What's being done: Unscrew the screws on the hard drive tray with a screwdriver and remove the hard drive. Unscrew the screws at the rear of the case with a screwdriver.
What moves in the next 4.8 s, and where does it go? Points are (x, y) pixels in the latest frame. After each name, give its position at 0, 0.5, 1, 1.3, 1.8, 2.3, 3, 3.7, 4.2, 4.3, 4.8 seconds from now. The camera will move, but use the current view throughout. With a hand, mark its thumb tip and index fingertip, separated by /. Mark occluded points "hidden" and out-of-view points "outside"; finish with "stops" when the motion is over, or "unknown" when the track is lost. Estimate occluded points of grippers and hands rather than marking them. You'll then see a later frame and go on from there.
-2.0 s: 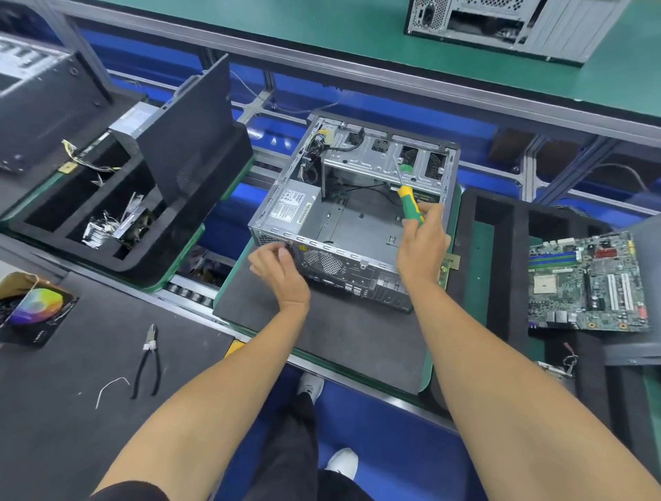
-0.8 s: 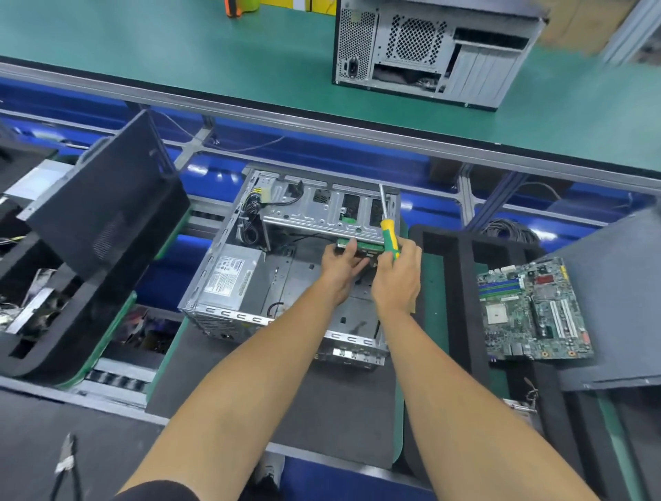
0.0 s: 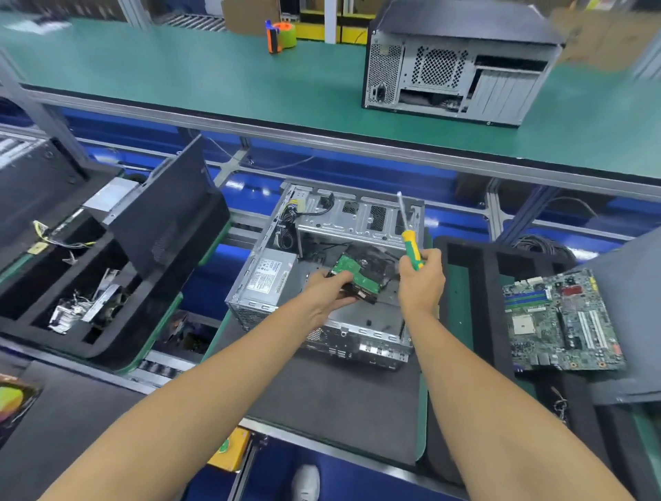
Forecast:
green and yellow screwdriver: (409, 237) (457, 231) (601, 305) (653, 354) outside outside (628, 393) (427, 304) (267, 328) (252, 342) (257, 364)
hard drive with green circuit board: (362, 272) (419, 241) (580, 318) (639, 389) outside outside outside hidden hidden hidden hidden
left hand: (353, 278)/(343, 277) (425, 280)/(410, 248) (579, 351)/(565, 330) (624, 428)/(600, 372) (648, 453)/(623, 396) outside/(634, 439) (604, 425)/(606, 419) (425, 294)/(427, 301) (273, 323)/(270, 309) (258, 339)/(259, 329) (264, 363)/(263, 328)
right hand: (407, 258)/(414, 260) (443, 248)/(446, 259) (581, 323)/(576, 328) (636, 362)/(627, 372) outside outside (636, 422)/(627, 426) (444, 326)/(454, 307) (307, 334)/(295, 291) (294, 331)/(274, 288) (292, 318)/(263, 288)

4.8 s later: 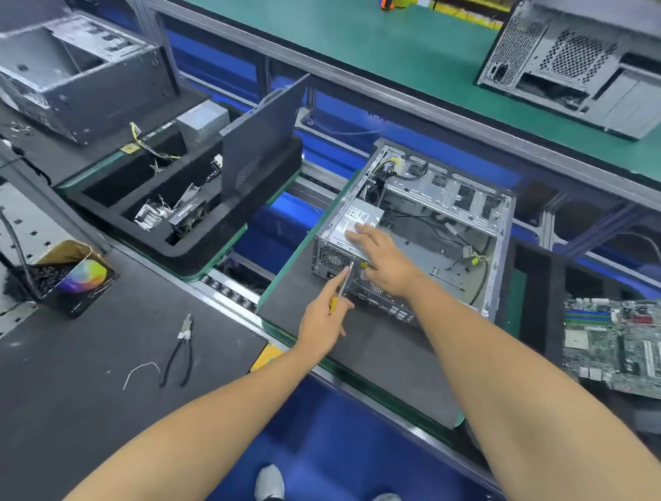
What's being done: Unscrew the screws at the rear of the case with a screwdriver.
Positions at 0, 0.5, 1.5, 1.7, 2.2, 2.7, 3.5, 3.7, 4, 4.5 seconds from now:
left hand: (343, 299)/(348, 268) (340, 299)/(348, 267) (351, 306)/(330, 291) (350, 301)/(328, 294) (347, 283)/(342, 292) (351, 279)/(335, 286) (348, 285)/(328, 285) (350, 294)/(333, 296) (341, 287)/(337, 300) (342, 284)/(333, 294)

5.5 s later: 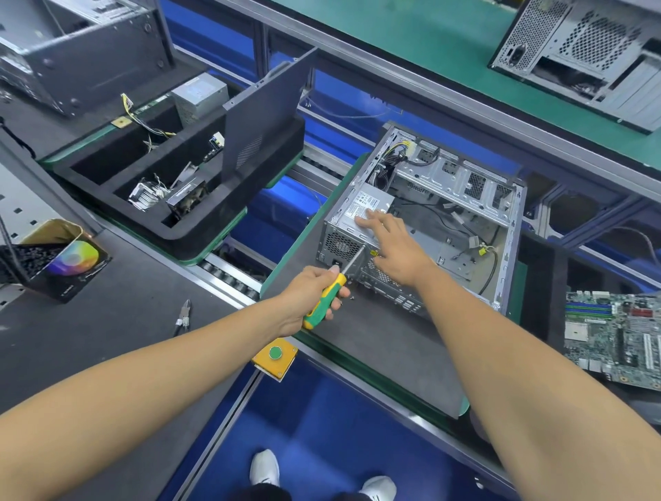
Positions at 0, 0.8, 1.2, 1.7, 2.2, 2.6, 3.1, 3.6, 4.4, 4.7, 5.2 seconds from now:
green and yellow screwdriver: (340, 281) (338, 280) (342, 284) (336, 278) (337, 286) (338, 284) (339, 282) (336, 281) (338, 288) (343, 288) (349, 291)
left hand: (341, 266)/(338, 282) (350, 273)/(336, 283) (345, 268)/(342, 293) (352, 278)/(335, 279) (351, 272)/(336, 280) (340, 270)/(345, 290) (343, 268)/(339, 287) (346, 274)/(333, 280) (359, 264)/(351, 257) (367, 248)/(359, 252) (364, 245)/(361, 253)

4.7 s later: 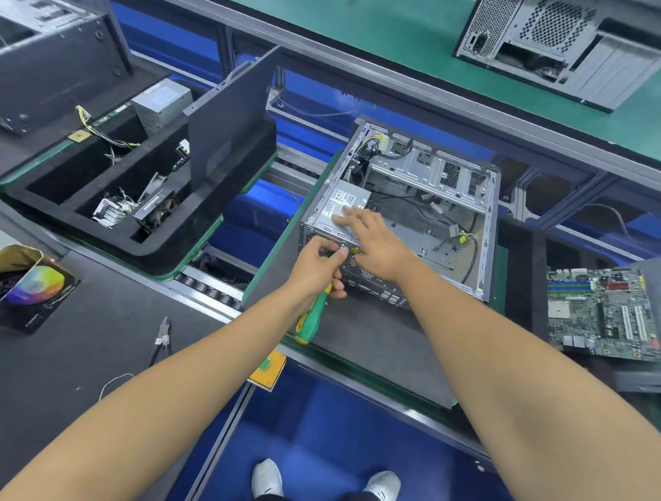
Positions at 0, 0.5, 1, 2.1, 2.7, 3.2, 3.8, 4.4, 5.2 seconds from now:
green and yellow screwdriver: (325, 290) (332, 292) (324, 286) (282, 264) (297, 259) (299, 258) (297, 257) (288, 270) (297, 275)
left hand: (347, 247)/(339, 252) (343, 245)/(341, 253) (335, 284)/(325, 288) (289, 253)/(291, 255) (302, 251)/(308, 238) (302, 251)/(308, 237) (302, 248)/(306, 237) (304, 243)/(317, 246) (327, 250)/(311, 263)
right hand: (366, 253)/(337, 218) (365, 254)/(339, 219) (364, 254)/(338, 218) (362, 254)/(338, 218) (362, 254)/(337, 218) (363, 255)/(337, 217) (363, 254)/(338, 218) (363, 253)/(337, 217) (319, 296)/(330, 280)

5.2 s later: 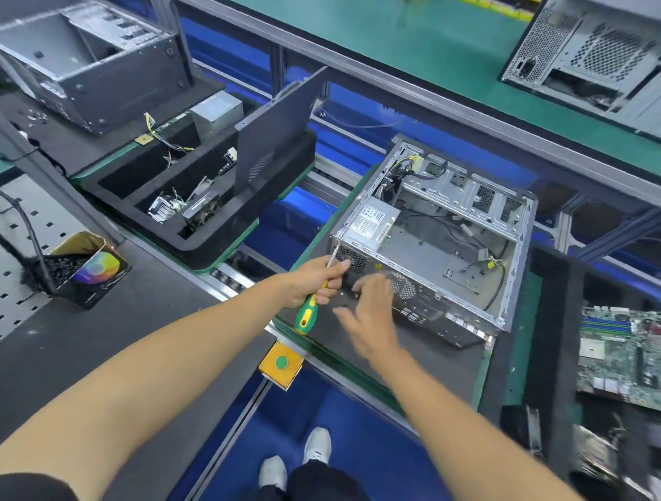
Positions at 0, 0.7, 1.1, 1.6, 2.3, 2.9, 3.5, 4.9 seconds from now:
green and yellow screwdriver: (321, 284) (316, 284) (313, 276) (314, 278) (314, 275) stops
left hand: (352, 263)/(335, 274) (329, 258)/(317, 261) (302, 306)/(285, 298) (287, 301)/(296, 315) (294, 287)/(308, 299) (301, 287)/(310, 298) (297, 278)/(300, 288) (295, 273)/(303, 283)
right hand: (340, 306)/(352, 293) (304, 293)/(292, 302) (299, 294)/(281, 294) (306, 285)/(294, 285) (315, 280)/(289, 276) (320, 273)/(296, 263) (323, 265)/(307, 259) (344, 251)/(327, 248)

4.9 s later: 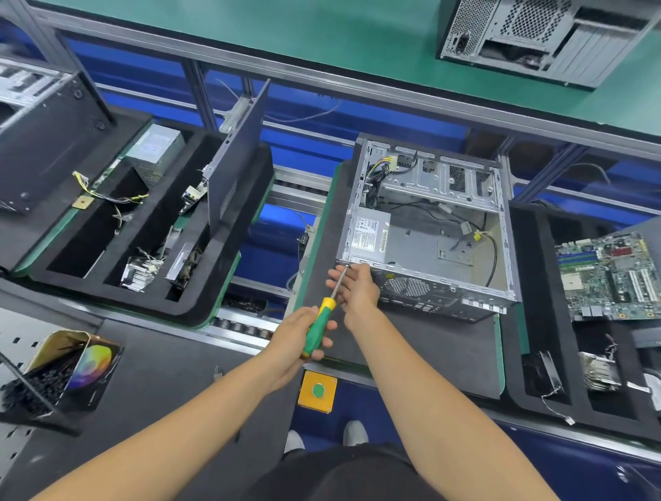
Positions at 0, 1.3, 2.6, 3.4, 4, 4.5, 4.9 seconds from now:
green and yellow screwdriver: (328, 304) (328, 304) (331, 304) (332, 306) (323, 330) (321, 329) (323, 322)
left hand: (317, 310)/(327, 316) (333, 314)/(327, 313) (328, 303)/(331, 313) (329, 302)/(328, 318) (323, 327)/(316, 340) (322, 326)/(315, 337) (325, 320)/(330, 310)
right hand: (352, 270)/(335, 271) (357, 272)/(342, 271) (355, 272)/(338, 273) (352, 265)/(337, 269) (392, 313)/(389, 321) (398, 318)/(395, 314) (380, 309)/(373, 298)

